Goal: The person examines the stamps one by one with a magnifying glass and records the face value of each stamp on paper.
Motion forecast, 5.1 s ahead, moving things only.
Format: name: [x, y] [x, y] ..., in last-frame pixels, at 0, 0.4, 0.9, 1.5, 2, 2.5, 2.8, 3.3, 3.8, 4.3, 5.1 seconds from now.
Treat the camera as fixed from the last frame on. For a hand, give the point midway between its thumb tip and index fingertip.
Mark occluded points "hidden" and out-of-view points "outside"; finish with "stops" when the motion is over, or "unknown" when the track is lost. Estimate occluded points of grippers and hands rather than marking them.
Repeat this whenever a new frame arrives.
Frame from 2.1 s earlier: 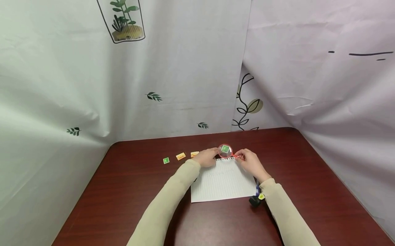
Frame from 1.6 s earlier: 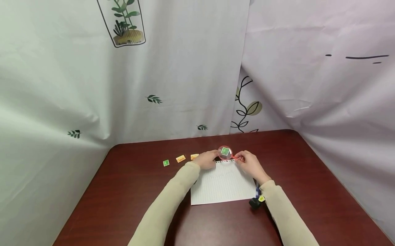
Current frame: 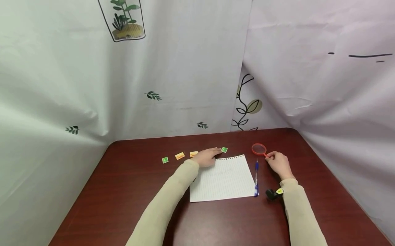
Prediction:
blue ballpoint pen: [257, 178] [257, 178] [257, 178] [257, 178] [258, 189] [252, 189] [248, 188] [252, 164] [262, 154] [263, 159] [253, 163]
left hand: [216, 155] [217, 155] [218, 155] [207, 162] [197, 174] [194, 176] unknown
right hand: [266, 159] [267, 160] [268, 156] [255, 166] [256, 172] [257, 178] [258, 180] [256, 167] [255, 157] [249, 159] [242, 164]

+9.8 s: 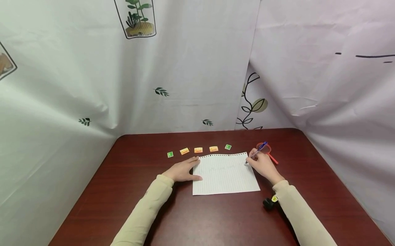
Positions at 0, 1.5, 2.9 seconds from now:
blue ballpoint pen: [256, 153] [257, 152] [270, 165]
right hand: [248, 161] [249, 160] [263, 162]

